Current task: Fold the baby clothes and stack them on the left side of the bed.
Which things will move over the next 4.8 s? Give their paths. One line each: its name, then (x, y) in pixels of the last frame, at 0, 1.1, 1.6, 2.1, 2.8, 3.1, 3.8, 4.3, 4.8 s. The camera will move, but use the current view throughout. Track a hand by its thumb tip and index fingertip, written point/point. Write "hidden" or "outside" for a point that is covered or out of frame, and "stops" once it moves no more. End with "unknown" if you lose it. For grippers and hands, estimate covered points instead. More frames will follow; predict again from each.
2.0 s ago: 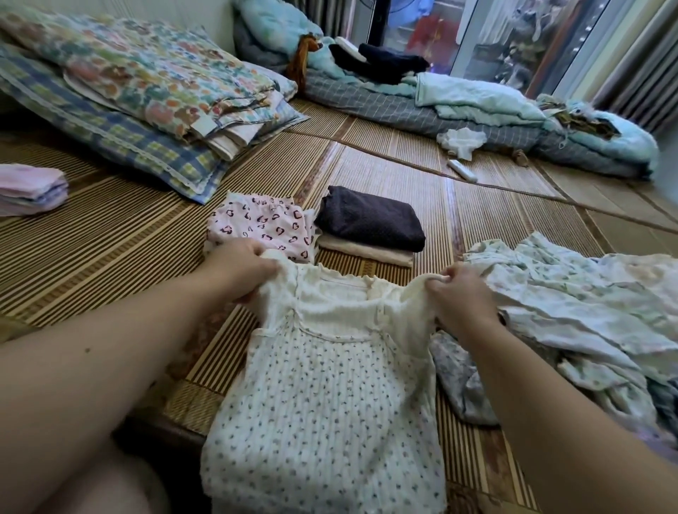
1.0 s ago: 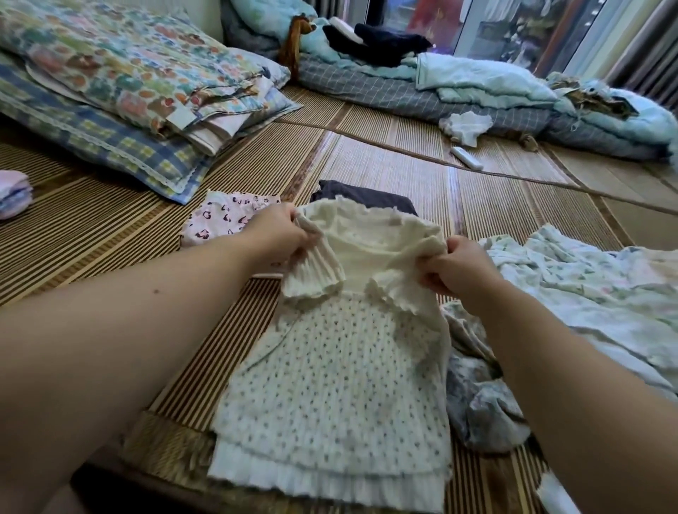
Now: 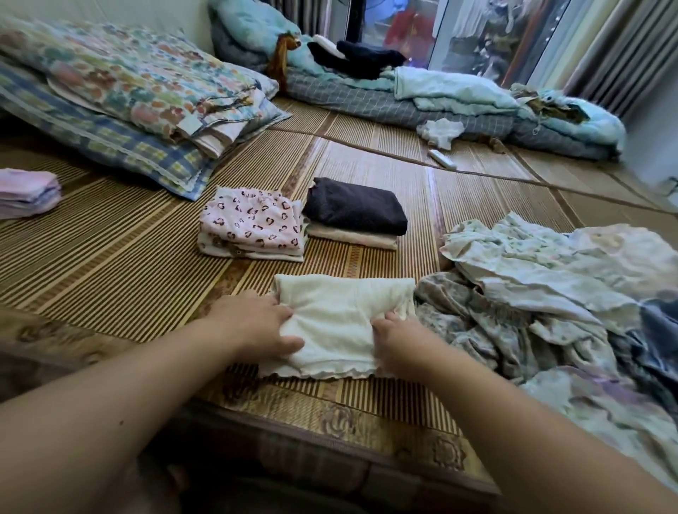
cream ribbed baby top with small dots: (337, 324) (333, 325) (343, 313) (347, 303) (262, 220) (260, 224) (255, 217) stops
white tulip-print baby shirt: (514, 249) (514, 249) (514, 249) (514, 249) (514, 249) (514, 249) (514, 249) (509, 254) (541, 233)
left hand: (305, 339)/(293, 312) (288, 341)/(298, 328) (317, 279)/(286, 296) (317, 274)/(306, 250) (222, 199)/(230, 175) (221, 209)/(218, 182) (486, 335)/(490, 293) (519, 286)/(505, 244) (517, 191)/(531, 196)
right hand: (379, 353)/(373, 323) (376, 350)/(360, 348) (366, 305)/(380, 322) (367, 306)/(373, 291) (290, 194)/(299, 176) (291, 197)/(290, 187) (485, 303)/(490, 260) (599, 300)/(586, 291) outside

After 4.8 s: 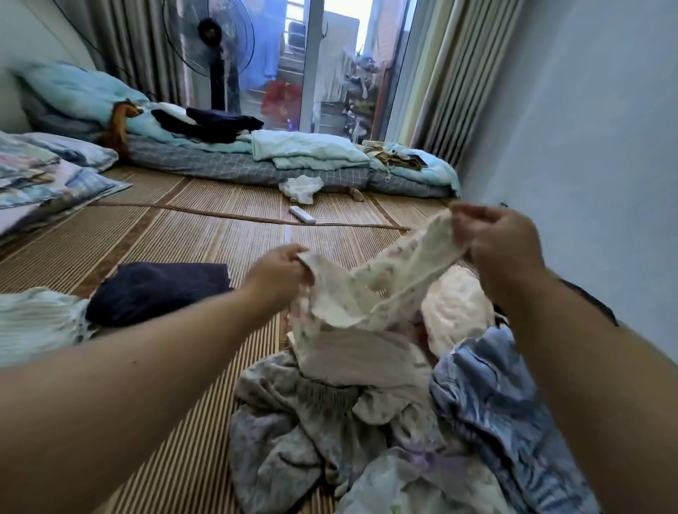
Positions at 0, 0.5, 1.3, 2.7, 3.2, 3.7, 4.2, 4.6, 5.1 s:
white tulip-print baby shirt: (371, 288) (301, 275) (180, 474) (211, 446) (237, 384) (222, 350) (221, 317) (212, 347) (149, 409)
left hand: (307, 264)/(320, 268) (17, 76)/(37, 86) outside outside (45, 395)/(65, 424) outside outside outside unknown
right hand: (449, 215)/(444, 208) outside outside/(157, 507) outside (262, 368)/(234, 391) (280, 235)/(285, 189) (344, 122)/(298, 102) (315, 10)/outside (201, 172)/(175, 146)

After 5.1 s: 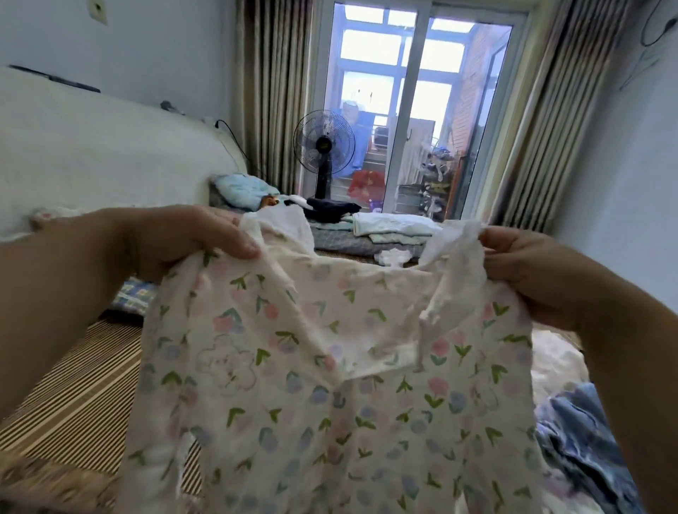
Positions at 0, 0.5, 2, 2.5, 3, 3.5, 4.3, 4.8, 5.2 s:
white tulip-print baby shirt: (339, 392) (321, 461) (311, 501) (274, 497) outside (307, 485) (317, 421) (306, 473) (311, 470)
left hand: (243, 272)/(281, 266) (272, 381)/(272, 370) (155, 386)/(160, 403) (141, 390)/(152, 399) (323, 375)/(329, 401) (283, 406)/(258, 394) (262, 338)/(268, 320) (199, 464)/(216, 480) (233, 502)/(281, 442)
right hand: (463, 264)/(443, 255) (389, 375)/(383, 363) (468, 363)/(470, 382) (275, 407)/(275, 424) (327, 419)/(334, 396) (340, 421)/(369, 408) (371, 364)/(381, 361) (402, 505)/(395, 500) outside/(341, 477)

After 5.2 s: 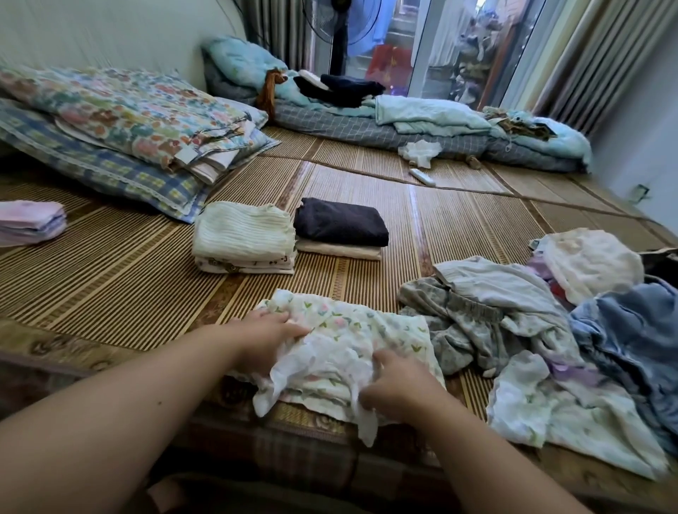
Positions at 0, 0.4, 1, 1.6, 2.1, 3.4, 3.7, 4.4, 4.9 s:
white tulip-print baby shirt: (339, 352) (326, 358) (321, 360) (340, 309) (333, 315) (245, 227) (247, 226) stops
left hand: (264, 375)/(308, 327) (305, 429)/(304, 376) (248, 425)/(294, 386) (297, 253)/(307, 249) (325, 296)/(312, 299) (207, 202)/(200, 204) (212, 202)/(206, 207) (416, 285)/(411, 249) (474, 309)/(477, 286)
right hand: (367, 396)/(369, 358) (372, 314)/(358, 289) (331, 497)/(337, 431) (383, 296)/(371, 303) (333, 339)/(373, 284) (271, 210)/(282, 207) (273, 208)/(285, 206) (412, 289)/(415, 257) (527, 338)/(535, 314)

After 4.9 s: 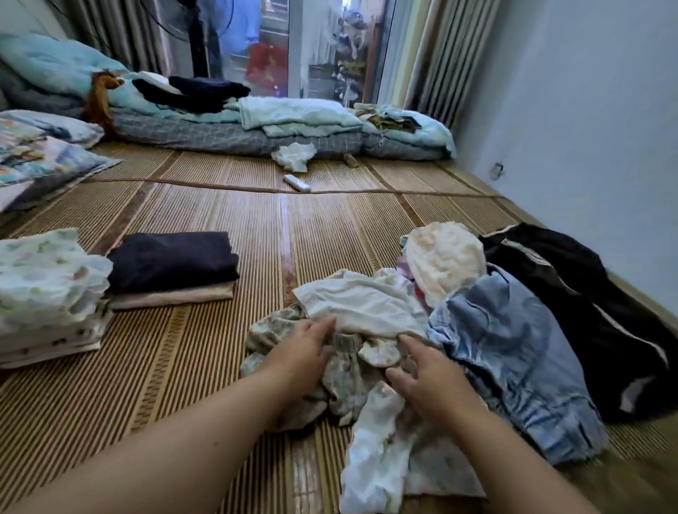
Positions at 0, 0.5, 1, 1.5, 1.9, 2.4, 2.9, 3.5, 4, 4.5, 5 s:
plain white baby leggings: (362, 304) (379, 294) (394, 215) (260, 361) (217, 358) (196, 236) (125, 209) (207, 208) (158, 115) (183, 422) (166, 506)
left hand: (332, 342)/(335, 311) (356, 308)/(346, 270) (438, 246)/(424, 192) (210, 257)/(169, 296) outside outside unknown
right hand: (387, 365)/(396, 330) (412, 257)/(412, 283) outside (133, 371)/(185, 309) (159, 271)/(154, 314) outside unknown

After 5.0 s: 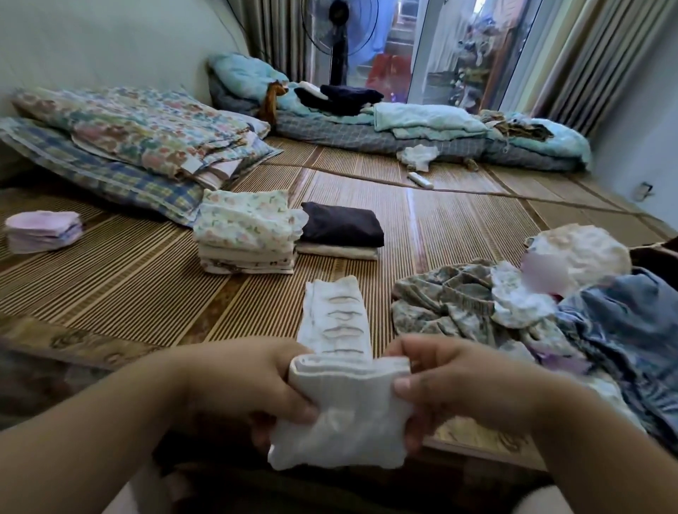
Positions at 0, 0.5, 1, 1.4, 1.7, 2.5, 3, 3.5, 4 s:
plain white baby leggings: (339, 382) (331, 337) (330, 337) (331, 343) (337, 313) (335, 291) (244, 176) (249, 206) (256, 189)
left hand: (312, 419)/(324, 407) (322, 292)/(313, 263) (303, 423)/(331, 369) (289, 390)/(304, 382) (312, 287)/(320, 278) (320, 289)/(311, 286) (220, 169)/(206, 155) (241, 212)/(235, 205) (350, 272)/(352, 239)
right hand: (389, 393)/(382, 382) (357, 279)/(369, 264) (350, 407)/(342, 366) (359, 386)/(352, 389) (374, 294)/(366, 306) (342, 295)/(350, 290) (270, 172)/(272, 179) (268, 207)/(279, 204) (345, 241)/(357, 215)

